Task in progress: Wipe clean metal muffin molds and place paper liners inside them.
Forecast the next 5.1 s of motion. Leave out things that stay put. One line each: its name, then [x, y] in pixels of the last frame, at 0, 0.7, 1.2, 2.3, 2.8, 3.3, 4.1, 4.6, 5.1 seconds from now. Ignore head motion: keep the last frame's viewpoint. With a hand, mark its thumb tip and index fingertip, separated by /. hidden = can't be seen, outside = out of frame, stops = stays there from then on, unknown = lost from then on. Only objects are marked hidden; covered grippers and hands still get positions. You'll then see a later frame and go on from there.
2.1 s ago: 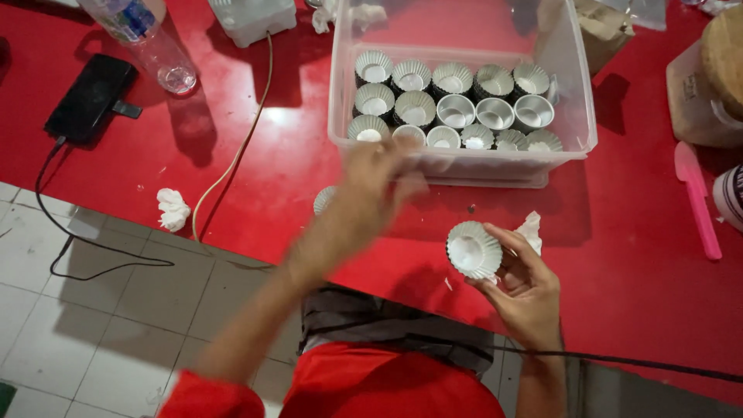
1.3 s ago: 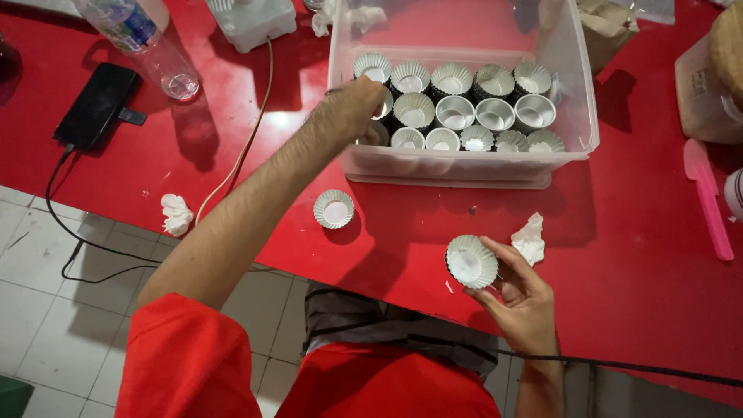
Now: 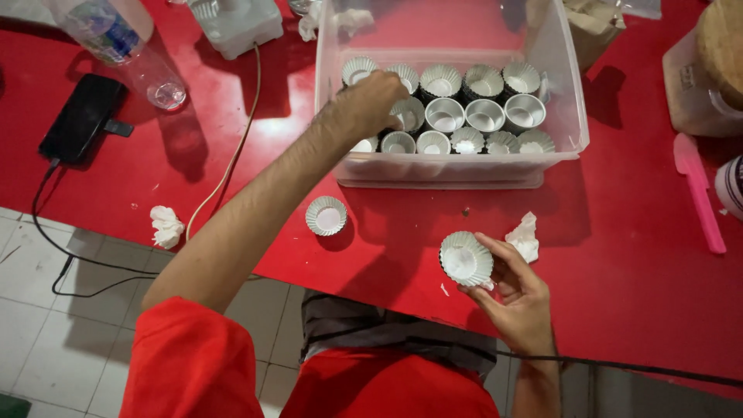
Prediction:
fluted metal muffin mold: [466, 258] [460, 202] [463, 148] [486, 76] stops
fluted metal muffin mold: hidden hidden [429, 132] [401, 71] [404, 77] stops
left hand: [398, 128]/[406, 100] [466, 229]/[469, 171] [436, 165]/[439, 105] [413, 89]/[400, 49] [416, 96]/[405, 61] [411, 84]/[405, 66] [407, 83]/[413, 72] [403, 80]/[411, 74] [365, 56]/[384, 32]
right hand: [462, 291]/[478, 236] [447, 235]/[474, 182] [448, 174]/[473, 114] [471, 104]/[508, 56] [469, 105]/[503, 58] stops

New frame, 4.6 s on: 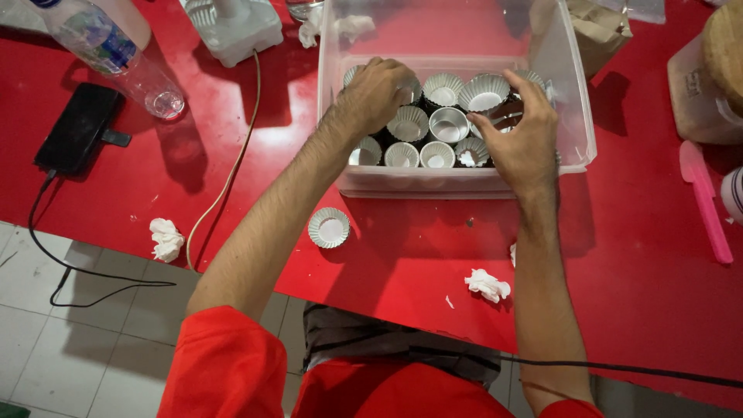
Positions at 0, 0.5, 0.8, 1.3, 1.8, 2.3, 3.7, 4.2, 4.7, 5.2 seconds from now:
fluted metal muffin mold: [484, 94] [486, 94] [487, 95] [485, 95] [465, 101] [375, 78] [374, 84] stops
left hand: [405, 93]/[414, 86] [366, 68]/[386, 44] [350, 62]/[370, 33] [369, 67]/[382, 51] [462, 130]/[454, 87] [379, 100]/[367, 53] [353, 68]/[352, 74] [353, 74]/[347, 81] [357, 79]/[351, 87] [353, 73]/[354, 80]
right hand: [470, 120]/[503, 76] [471, 120]/[505, 76] [472, 120]/[506, 76] [471, 123]/[504, 79] [459, 131]/[483, 85] [474, 129]/[484, 88] [475, 128]/[484, 92] stops

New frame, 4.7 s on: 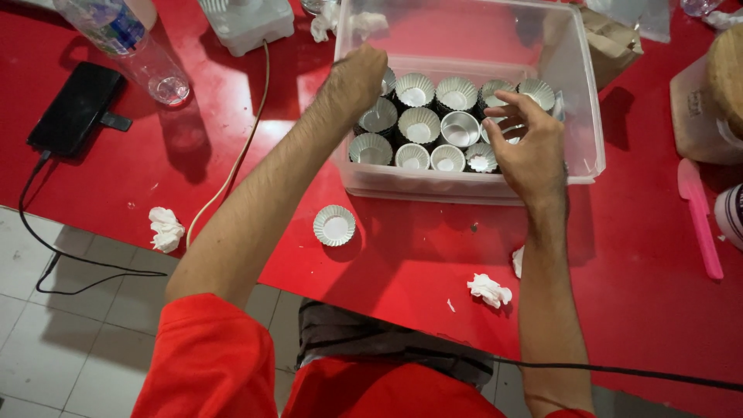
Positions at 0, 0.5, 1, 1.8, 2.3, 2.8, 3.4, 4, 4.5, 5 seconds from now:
fluted metal muffin mold: [334, 225] [334, 225] [334, 225] [331, 232] [334, 236] [345, 243] [364, 253] [356, 254] [432, 272] [447, 276]
left hand: [367, 75]/[360, 83] [363, 69]/[363, 76] [388, 64]/[391, 49] [361, 249]/[308, 220] [360, 247]/[320, 224] [372, 260]/[334, 229] [390, 279]/[357, 236] [381, 273]/[345, 237] [451, 296]/[420, 253] [461, 299]/[438, 258]
right hand: [487, 128]/[496, 95] [488, 128]/[496, 98] [491, 121]/[492, 100] [475, 303]/[487, 280] [486, 295]/[486, 283] [481, 295]/[483, 283] [479, 295]/[481, 284] [482, 295]/[485, 283] [486, 300]/[489, 285] [482, 307]/[489, 295]

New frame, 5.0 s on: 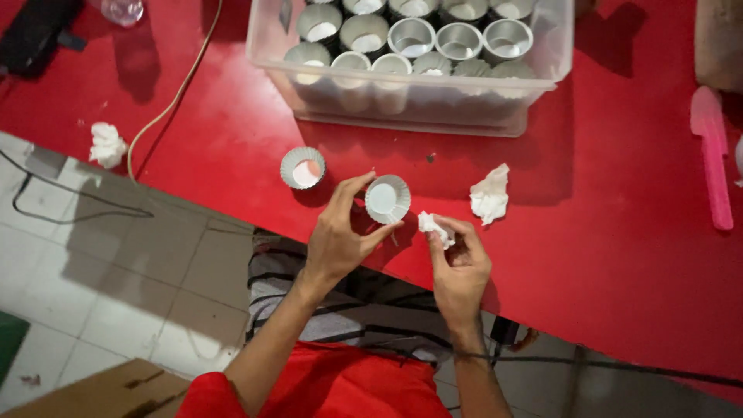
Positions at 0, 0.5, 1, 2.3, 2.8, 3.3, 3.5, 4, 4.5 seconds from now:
fluted metal muffin mold: [387, 199] [384, 191] [372, 181] [373, 184] [377, 181] [379, 180] [385, 185] [391, 181] [388, 187]
crumpled white tissue: [435, 229] [382, 193] [387, 190] [399, 194] [400, 193] [393, 192] [401, 185] stops
left hand: [401, 225]/[375, 176] [395, 221]/[383, 167] [387, 202]/[379, 159] [385, 207]/[380, 161] [390, 206]/[384, 153] [394, 207]/[388, 154] [395, 210]/[392, 157] stops
right hand: [424, 235]/[432, 221] [384, 201]/[383, 189] [381, 193]/[377, 185] [396, 203]/[393, 196] [392, 200]/[389, 189] [390, 202]/[385, 197] [394, 194]/[388, 185] [393, 204]/[387, 196] [395, 196]/[388, 181]

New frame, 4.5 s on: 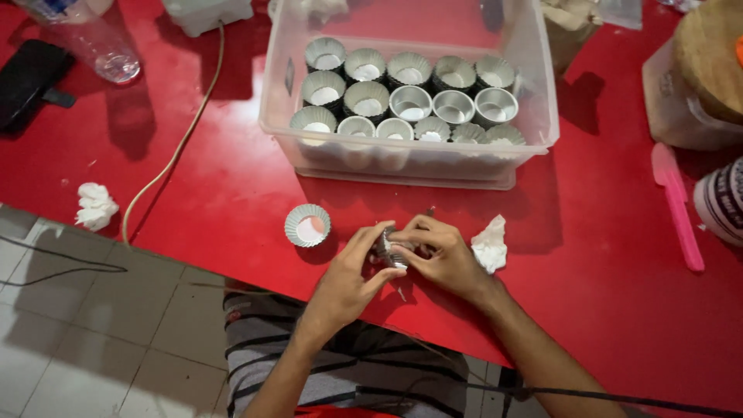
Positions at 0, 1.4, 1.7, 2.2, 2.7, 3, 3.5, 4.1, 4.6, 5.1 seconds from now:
fluted metal muffin mold: [391, 248] [401, 239] [393, 233] [385, 223] [381, 224] [381, 232] [382, 236] [391, 236] [391, 235] [370, 241]
crumpled white tissue: [403, 248] [416, 218] [427, 211] [382, 238] [381, 238] [390, 223] [386, 223] [412, 230] [417, 234] [392, 261]
left hand: [404, 273]/[393, 221] [391, 257]/[392, 252] [383, 250]/[390, 249] [374, 247]/[384, 241] [373, 245]/[385, 239] [378, 246]/[387, 240] [381, 248]/[389, 245] [380, 249]/[389, 239] [397, 257]/[384, 212] [381, 249]/[376, 220]
right hand: [395, 253]/[387, 240] [420, 223]/[413, 219] [421, 215]/[423, 202] [384, 257]/[374, 256] [385, 257]/[371, 253] [392, 241]/[383, 232] [386, 250]/[375, 240] [412, 225]/[399, 216] [405, 228]/[398, 229] [388, 263]/[382, 251]

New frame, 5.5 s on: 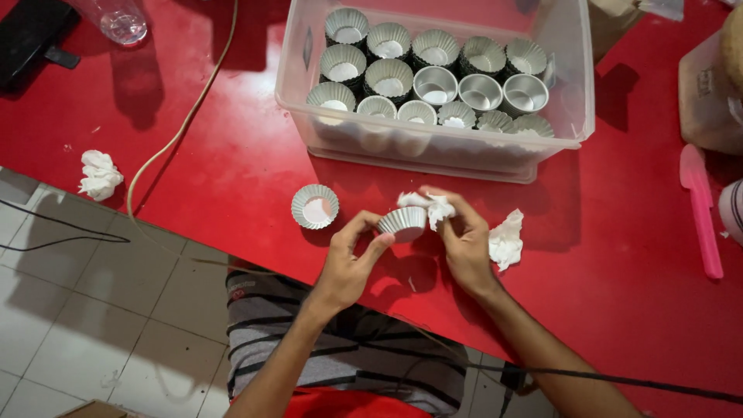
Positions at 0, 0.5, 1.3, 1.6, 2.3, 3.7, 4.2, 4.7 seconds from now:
fluted metal muffin mold: [403, 223] [400, 221] [396, 218] [399, 207] [414, 216] [403, 229] [405, 232] [422, 206]
crumpled white tissue: [431, 207] [398, 211] [415, 220] [424, 223] [419, 212] [403, 211] [403, 215] [423, 223]
left hand: [392, 234]/[395, 233] [388, 234]/[394, 245] [381, 223]/[391, 217] [415, 248]/[422, 211] [409, 221]/[425, 192] [390, 195]/[410, 187] [388, 215]/[396, 184] [409, 226]/[412, 183]
right hand: [431, 216]/[419, 191] [397, 248]/[373, 229] [402, 241]/[405, 198] [402, 238]/[414, 201] [415, 228]/[409, 207] [398, 244]/[399, 217] [399, 244]/[402, 218] [424, 229]/[418, 213]

